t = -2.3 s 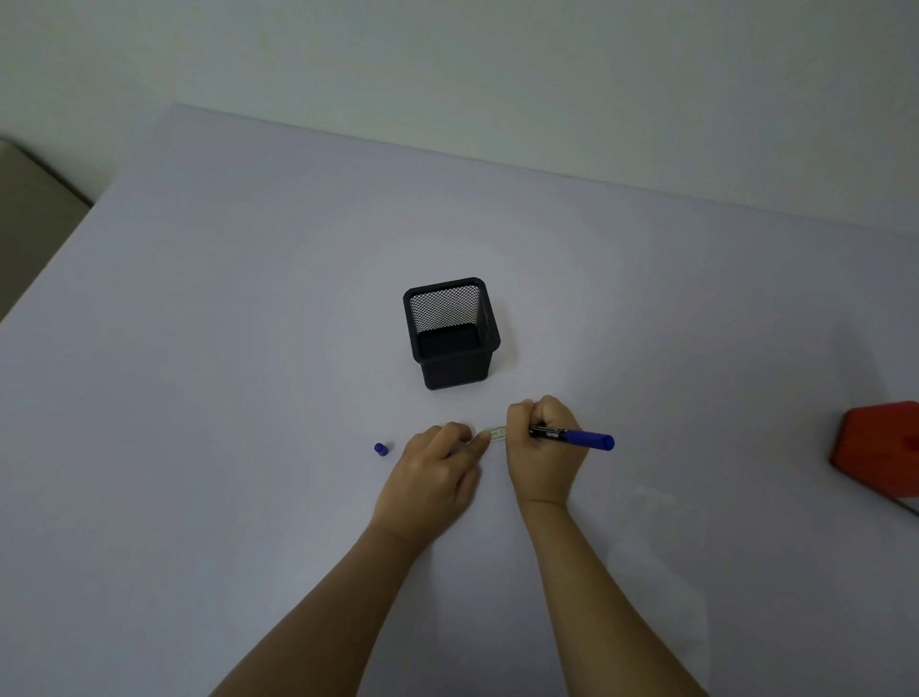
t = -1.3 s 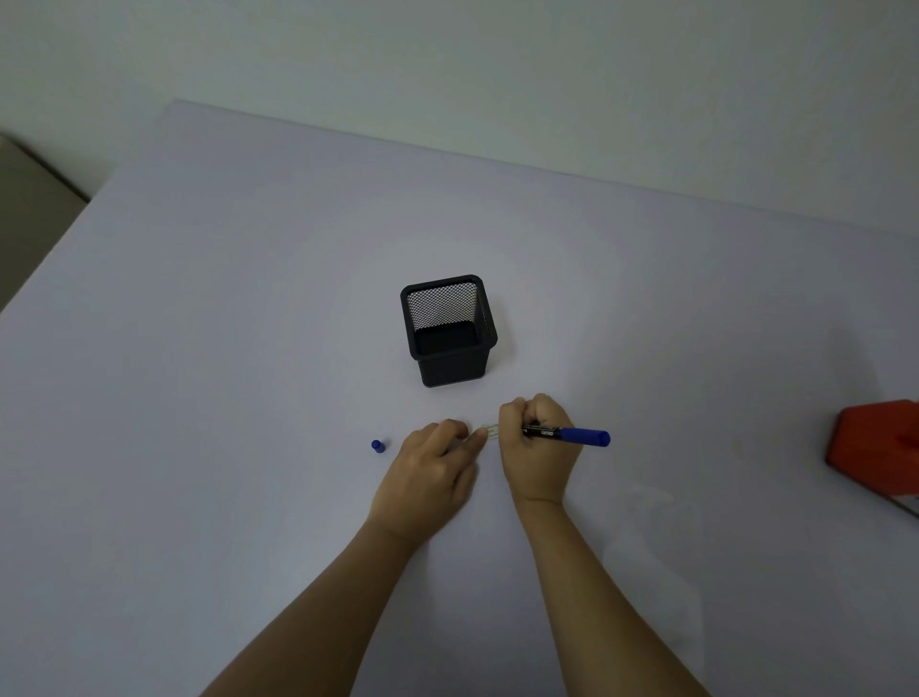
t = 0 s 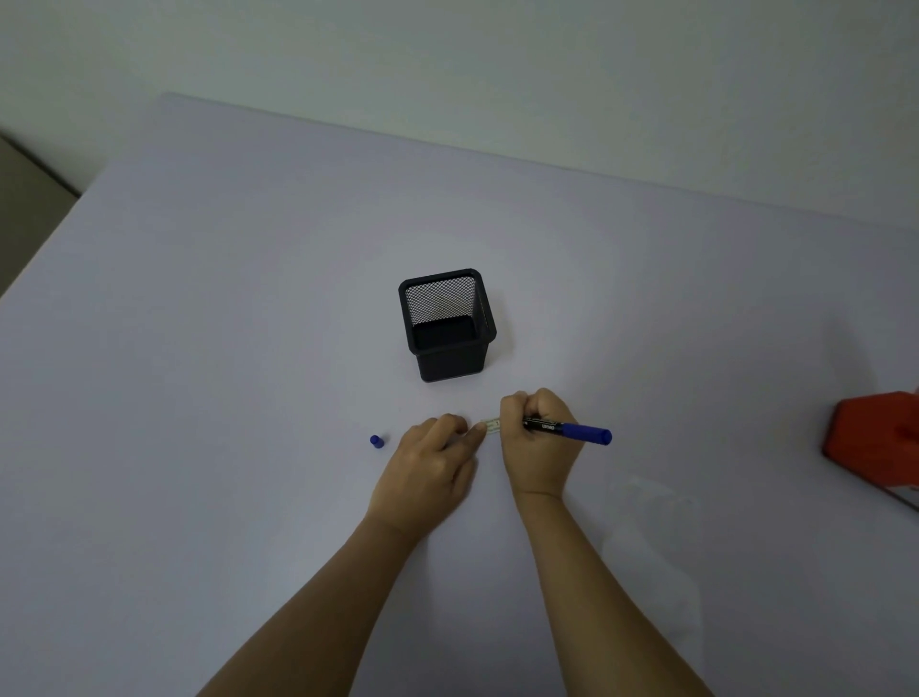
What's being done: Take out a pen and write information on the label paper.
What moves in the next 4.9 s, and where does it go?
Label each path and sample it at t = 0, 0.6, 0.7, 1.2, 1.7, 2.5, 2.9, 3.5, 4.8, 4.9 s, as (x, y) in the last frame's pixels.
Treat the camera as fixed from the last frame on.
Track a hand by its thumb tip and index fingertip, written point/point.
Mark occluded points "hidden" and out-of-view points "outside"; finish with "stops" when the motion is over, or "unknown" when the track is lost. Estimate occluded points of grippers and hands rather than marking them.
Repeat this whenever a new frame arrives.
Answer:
blue marker pen: (554, 427) (557, 426) (558, 424) (558, 423) (573, 424) (680, 454) (656, 438) (635, 432) (595, 456) (592, 445)
small blue pen cap: (376, 441) (376, 441) (376, 441) (376, 441) (376, 441) (376, 441) (420, 448) (526, 464) (501, 494) (505, 493)
left hand: (471, 448)/(476, 429) (472, 449)/(475, 428) (472, 448)/(476, 427) (472, 449)/(476, 428) (472, 447)/(477, 430) (454, 427)/(470, 418) (398, 454)/(406, 444) (507, 460)/(521, 450) (476, 447)/(498, 498) (477, 446)/(504, 506)
right hand: (519, 390)/(522, 423) (522, 390)/(525, 424) (521, 391)/(526, 423) (520, 395)/(525, 426) (529, 379)/(525, 412) (658, 409)/(623, 444) (632, 395)/(632, 453) (610, 396)/(603, 453) (529, 435)/(535, 488) (536, 431)/(532, 478)

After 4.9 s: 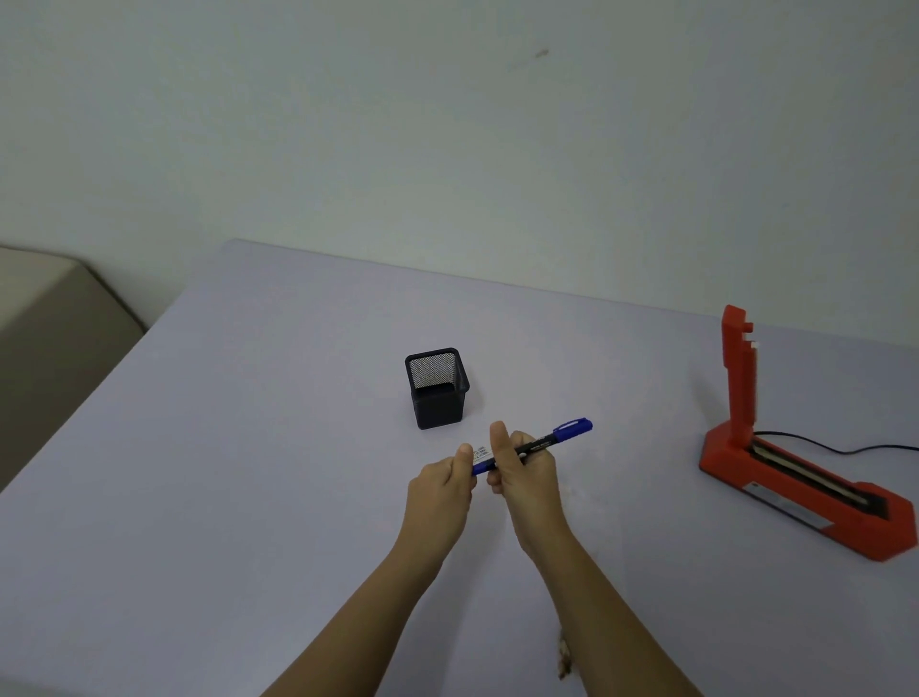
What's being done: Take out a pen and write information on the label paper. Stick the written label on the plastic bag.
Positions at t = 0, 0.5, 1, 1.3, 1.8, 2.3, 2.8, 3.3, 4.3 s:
blue marker pen: (530, 447) (520, 380) (434, 377) (436, 381) (445, 374) stops
small blue pen cap: (477, 469) (466, 397) hidden hidden hidden hidden hidden hidden hidden
small printed label sticker: (481, 451) (481, 451) (481, 451) (481, 451) (481, 451) (481, 451) (477, 452) (479, 452) (533, 481)
left hand: (459, 441)/(476, 478) (408, 395)/(410, 411) (408, 387)/(417, 395) (409, 384)/(415, 383) (434, 443)/(437, 443) (466, 474)/(466, 463) (464, 467)/(468, 457) (458, 469)/(466, 460) (520, 478)/(523, 458)
right hand: (491, 425)/(491, 455) (555, 344)/(542, 361) (424, 353)/(432, 353) (426, 353)/(438, 346) (514, 400)/(510, 394) (486, 461)/(485, 439) (482, 463)/(485, 441) (482, 455)/(482, 448) (542, 492)/(546, 478)

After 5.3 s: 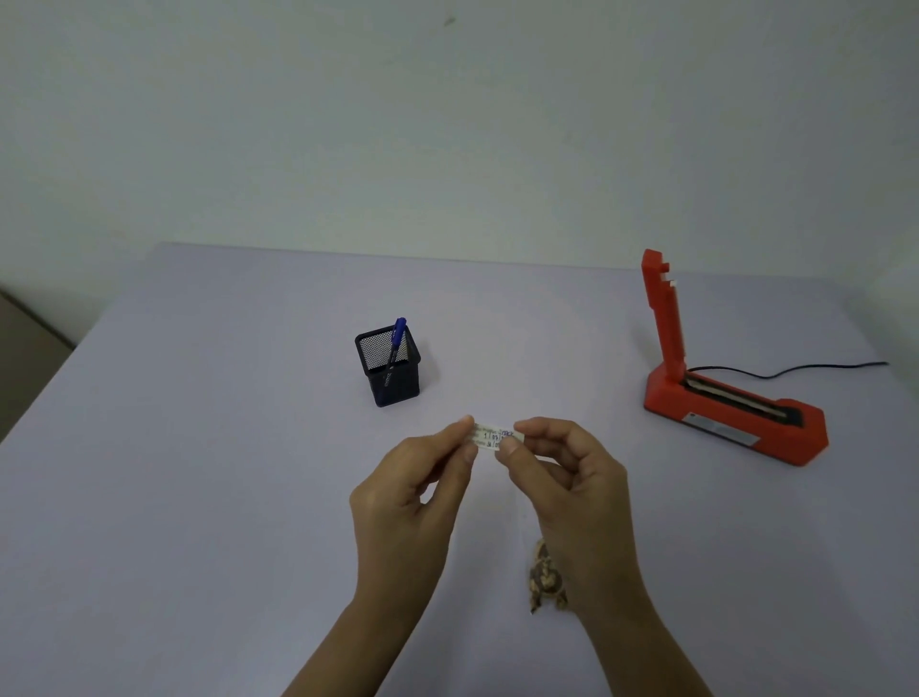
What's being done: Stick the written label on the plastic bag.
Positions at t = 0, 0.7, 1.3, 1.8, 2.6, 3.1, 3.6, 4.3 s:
small printed label sticker: (492, 437) (490, 437) (421, 428) (370, 457) (539, 479) (552, 483) stops
white label backing paper: hidden hidden (461, 441) (404, 440) (414, 441) stops
left hand: (470, 446)/(469, 414) (463, 437)/(475, 431) (394, 432)/(401, 421) (347, 461)/(350, 454) (523, 482)/(527, 476) (538, 477)/(537, 474) stops
right hand: (503, 442)/(512, 430) (504, 441)/(507, 426) (480, 443)/(481, 435) (419, 437)/(416, 433) (610, 481)/(606, 472) (574, 494)/(573, 480) (571, 494)/(564, 486) (572, 493)/(564, 487)

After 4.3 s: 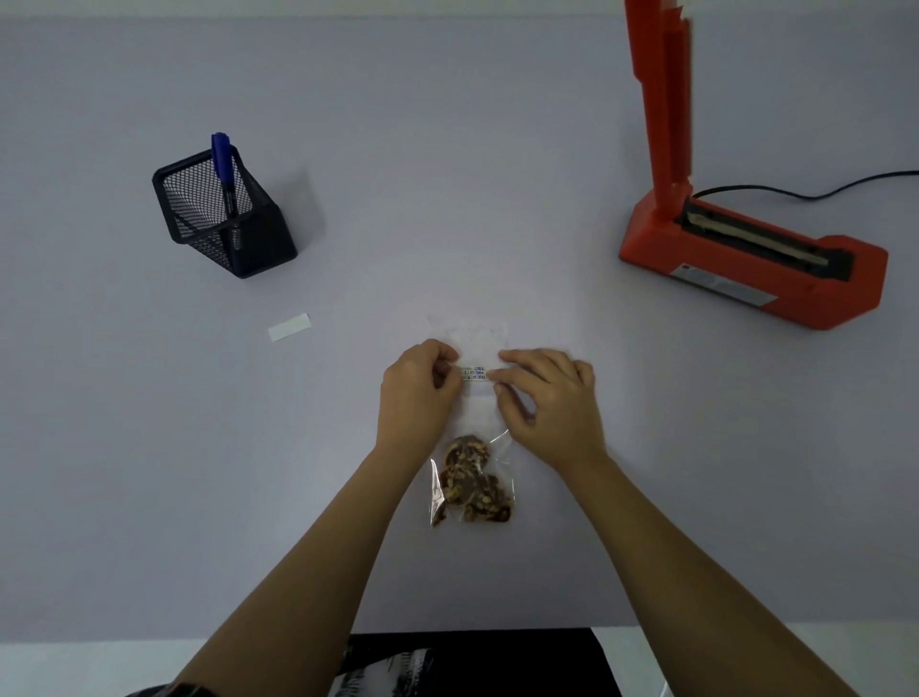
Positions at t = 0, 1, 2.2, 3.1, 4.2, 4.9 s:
small printed label sticker: (474, 374) (470, 373) (470, 373) (470, 373) (470, 373) (420, 187)
clear plastic bag of dried mushrooms: (471, 434) (471, 434) (471, 434) (471, 434) (476, 435) (424, 267)
left hand: (453, 368)/(455, 358) (441, 385)/(457, 366) (435, 386)/(444, 362) (438, 396)/(458, 366) (434, 401)/(414, 390) (372, 235)/(368, 207)
right hand: (502, 384)/(492, 376) (500, 384)/(490, 377) (516, 393)/(479, 361) (511, 388)/(484, 364) (507, 410)/(526, 373) (422, 289)/(475, 226)

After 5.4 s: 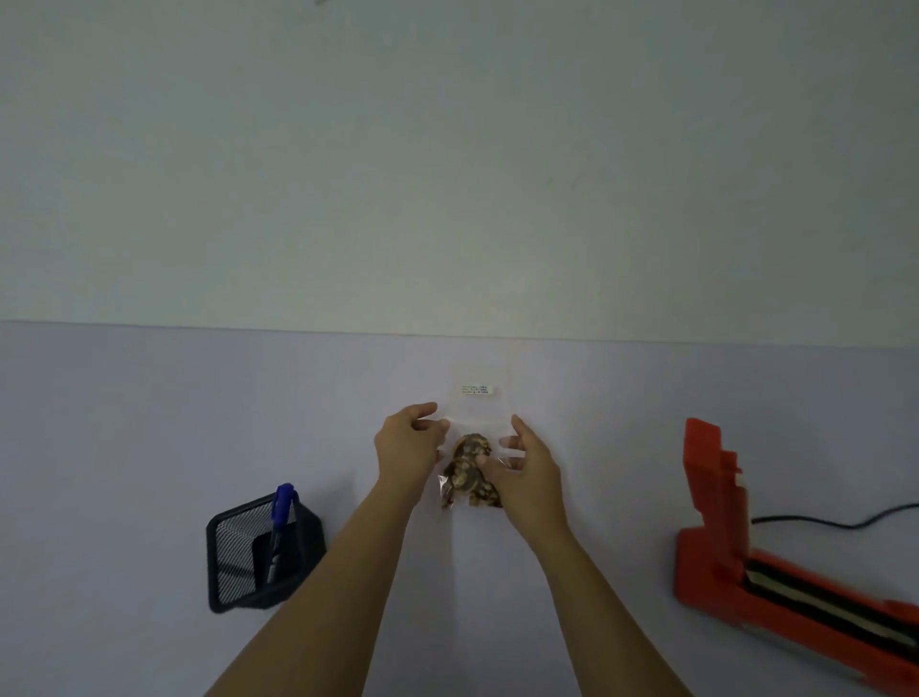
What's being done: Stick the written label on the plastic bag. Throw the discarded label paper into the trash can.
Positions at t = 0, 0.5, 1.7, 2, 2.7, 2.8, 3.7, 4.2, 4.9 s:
blue marker pen: (277, 533) (277, 533) (362, 421) (418, 336) (410, 339) (410, 339) (410, 339) (410, 339) hidden
white label backing paper: (305, 686) (305, 686) (305, 686) (305, 686) (305, 686) (305, 686) (316, 680) outside outside
clear plastic bag of dried mushrooms: (475, 438) (471, 421) (476, 411) stops
black mesh pen holder: (264, 549) (264, 549) (368, 435) (413, 354) (416, 335) stops
left hand: (440, 421)/(431, 405) (439, 400)/(427, 387) (386, 432)/(306, 394) (438, 349)/(370, 313) (374, 500)/(371, 476) (344, 596)/(349, 573) (310, 693)/(307, 671) outside outside
right hand: (480, 456)/(514, 413) (475, 425)/(505, 398) (429, 541)/(449, 483) (429, 537)/(451, 481) (428, 541)/(447, 487) (429, 540)/(448, 487) (430, 539)/(449, 487) (381, 653)/(410, 584) outside

